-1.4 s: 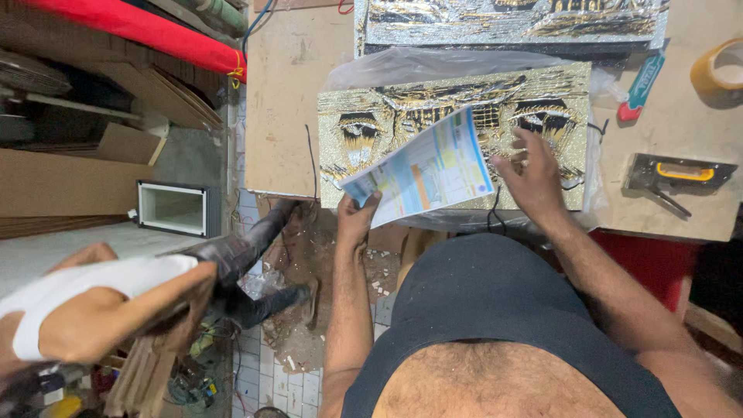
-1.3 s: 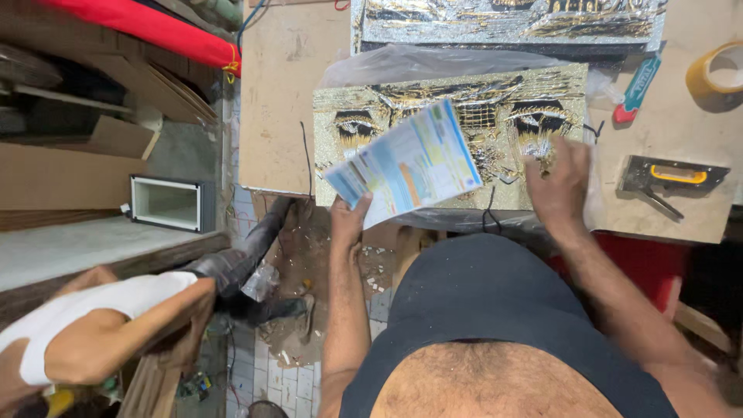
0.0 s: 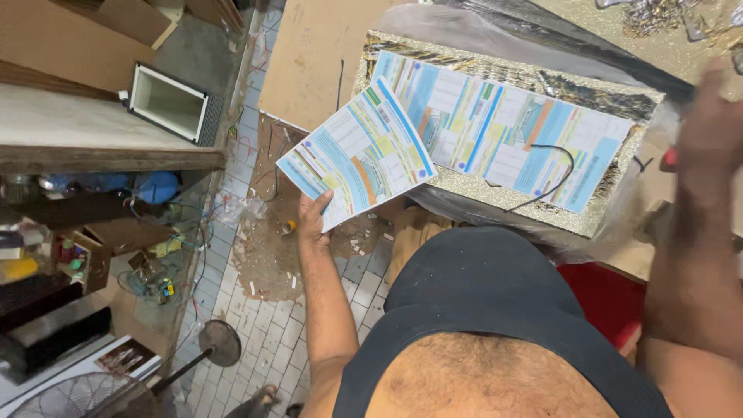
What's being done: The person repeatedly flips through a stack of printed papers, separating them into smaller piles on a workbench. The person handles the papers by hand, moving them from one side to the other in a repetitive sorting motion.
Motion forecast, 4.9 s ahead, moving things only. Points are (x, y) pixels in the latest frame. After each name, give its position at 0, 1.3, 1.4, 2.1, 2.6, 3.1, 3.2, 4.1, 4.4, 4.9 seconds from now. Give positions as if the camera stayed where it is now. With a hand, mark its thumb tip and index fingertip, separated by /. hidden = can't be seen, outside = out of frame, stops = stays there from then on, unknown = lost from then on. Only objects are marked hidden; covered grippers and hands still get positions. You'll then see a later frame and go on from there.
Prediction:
stack of printed papers: (358, 156) (437, 146) (438, 146) (440, 147) (448, 146) (442, 145) (445, 143) (427, 132) (449, 141) (457, 135)
gold embossed panel with symmetric design: (662, 35) (429, 49) stops
blue and white printed sheet: (427, 107) (432, 136) (430, 139) (443, 144) hidden hidden hidden hidden hidden hidden
blue and white printed sheet: (548, 149) (548, 149) (548, 149) (548, 149) (576, 133) (582, 132) (507, 115) (404, 153) hidden hidden
left hand: (331, 193)/(325, 171) (391, 151)/(403, 141) (389, 147)/(406, 141) (402, 161)/(402, 145) (402, 161)/(387, 135) (399, 159)/(390, 131) (399, 156)/(403, 139) (386, 166)/(377, 127) (380, 152)/(368, 136) (395, 147)/(388, 137)
right hand: (678, 94)/(701, 85) (440, 185)/(431, 170) (438, 185)/(430, 170) (453, 160)/(457, 123) (550, 142)/(570, 140) (583, 134)/(580, 140) (530, 139)/(534, 139) (480, 155)/(519, 93) (501, 151)/(507, 137) (495, 159)/(509, 150)

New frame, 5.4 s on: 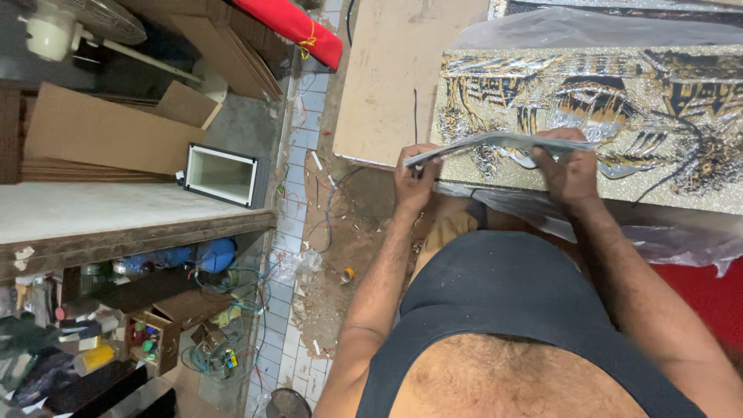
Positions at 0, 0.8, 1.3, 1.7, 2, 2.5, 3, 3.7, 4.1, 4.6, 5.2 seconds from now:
stack of printed papers: (497, 142) (486, 141) (476, 111) (421, 104) (410, 116) (362, 145) (368, 161) (396, 169) (427, 178) (474, 159) (480, 153)
gold embossed panel with boat and houses: (592, 125) (592, 125) (592, 125) (592, 125) (570, 97) (649, 24) outside stops
blue and white printed sheet: hidden hidden hidden hidden hidden hidden (488, 94) (485, 97) (503, 91) (471, 144) (479, 152)
printed sheet with pale yellow back: hidden hidden hidden hidden hidden hidden (588, 91) (588, 91) (588, 91) (588, 91) (643, 96)
black cord: (687, 163) (714, 148) (671, 172) (626, 200) stops
left hand: (435, 161)/(430, 154) (444, 170)/(438, 153) (442, 151)/(429, 132) (408, 153)/(396, 135) (401, 166)/(386, 149) (367, 196)/(356, 181) (365, 211)/(346, 195) (371, 209)/(356, 194) (391, 199)/(381, 182) (432, 166)/(428, 151) (440, 165)/(433, 156)
right hand: (536, 149)/(543, 147) (667, 177)/(702, 170) (645, 197)/(653, 202) (732, 223)/(738, 213) (668, 193)/(692, 183) outside (694, 48)/(732, 24) (477, 144)/(478, 117) (517, 116)/(517, 113) (483, 173)/(478, 162) (567, 134)/(615, 103)

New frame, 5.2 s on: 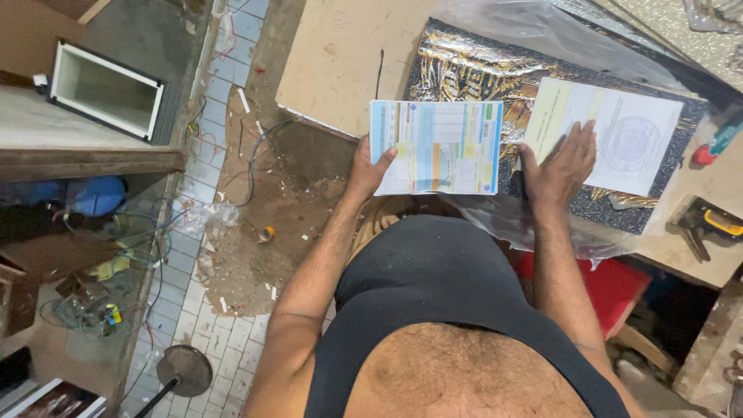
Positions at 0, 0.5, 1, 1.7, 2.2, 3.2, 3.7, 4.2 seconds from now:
stack of printed papers: (435, 147) (437, 148) (432, 145) (442, 141) (440, 148) (491, 142) (497, 158) (492, 165)
printed sheet with pale yellow back: (604, 136) (586, 123) (497, 148) (513, 164) (438, 148) hidden hidden hidden
left hand: (392, 151)/(387, 140) (392, 149)/(384, 135) (389, 151)/(381, 134) (392, 148)/(383, 126) (396, 144)/(378, 125) (424, 139)/(421, 125) (432, 154)/(431, 145) (437, 167)/(434, 147)
right hand: (521, 148)/(570, 128) (628, 146)/(610, 123) (578, 150)/(548, 142) (550, 113)/(543, 114) (434, 133)/(441, 99) (528, 165)/(543, 159) (524, 174)/(528, 170) (566, 187)/(580, 174)

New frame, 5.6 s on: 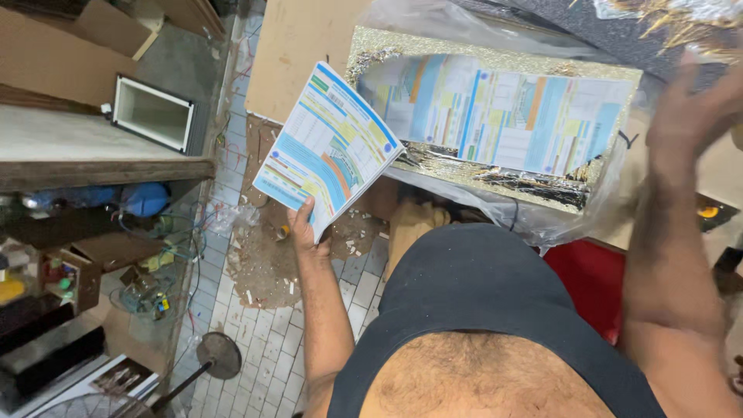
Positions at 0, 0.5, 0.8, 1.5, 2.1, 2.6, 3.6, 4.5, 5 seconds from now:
stack of printed papers: (329, 151) (317, 163) (314, 168) (404, 137) (417, 137) (417, 142) (423, 135) (419, 133) (440, 130)
blue and white printed sheet: (418, 99) (424, 94) (440, 90) (401, 129) (409, 135) (440, 134) (425, 134) (420, 133) hidden
left hand: (312, 199)/(302, 178) (303, 211)/(295, 193) (298, 210)/(289, 196) (356, 155)/(352, 137) (360, 142)/(367, 129) (376, 151)/(376, 136) (387, 140)/(386, 131) (384, 143)/(373, 131) (376, 143)/(367, 131)

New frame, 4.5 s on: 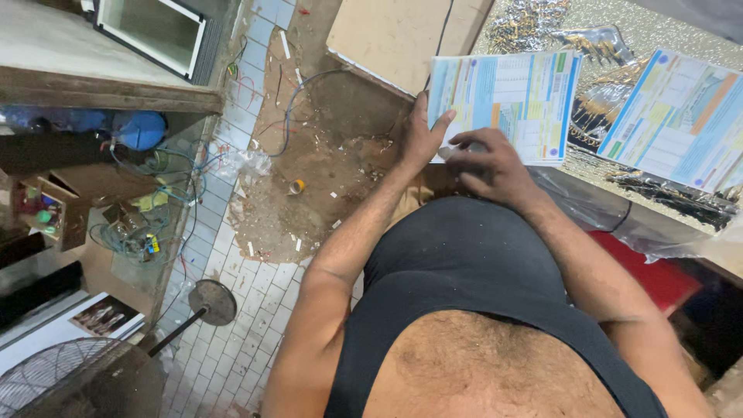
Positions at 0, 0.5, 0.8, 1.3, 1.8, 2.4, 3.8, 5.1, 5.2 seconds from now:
stack of printed papers: (503, 108) (538, 109) (525, 111) (530, 106) (517, 121) (517, 113) (518, 115) (523, 118) (523, 119)
blue and white printed sheet: (676, 120) (676, 120) (676, 120) (676, 120) (724, 138) (700, 87) (526, 111) (535, 119) (536, 119)
left hand: (452, 111)/(441, 96) (458, 112)/(448, 96) (464, 111)/(463, 100) (458, 124)/(458, 105) (468, 151)/(453, 110) (451, 150)/(468, 119) (459, 119)/(459, 112) (467, 89)/(451, 71) (474, 95)/(454, 74)
right hand: (465, 171)/(459, 154) (582, 121)/(583, 121) (555, 128)/(565, 119) (557, 137)/(570, 123) (605, 154)/(652, 148) (643, 153)/(641, 134) (523, 137)/(547, 106) (502, 152)/(527, 116) (502, 152)/(527, 115)

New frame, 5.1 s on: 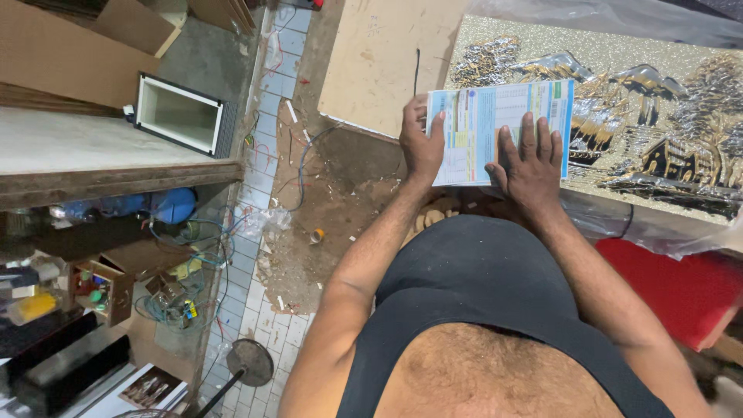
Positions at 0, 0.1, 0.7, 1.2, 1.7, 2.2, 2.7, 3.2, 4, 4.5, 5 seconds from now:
stack of printed papers: (499, 132) (499, 133) (545, 135) (549, 137) (559, 144) (523, 126) (470, 101) (406, 139) (357, 153) (392, 135) (487, 124)
gold embossed panel with mountain landscape: (598, 118) (598, 118) (598, 118) (598, 118) (598, 118) (616, 116) (733, 102) outside stops
printed sheet with pale yellow back: hidden hidden hidden hidden hidden hidden hidden (502, 113) (496, 104) (594, 50) (563, 115)
left hand: (440, 115)/(424, 102) (448, 119)/(427, 104) (466, 145)/(466, 132) (476, 134)/(473, 122) (494, 147)/(491, 138) (475, 148)/(469, 131) (440, 141)/(431, 122) (387, 183)/(370, 159) (353, 200)/(340, 186) (366, 175)/(356, 162) (453, 143)/(445, 112)
right hand: (488, 166)/(503, 129) (488, 166)/(503, 129) (582, 145)/(592, 137) (586, 149)/(595, 144) (590, 157)/(598, 152) (721, 203)/outside outside unknown

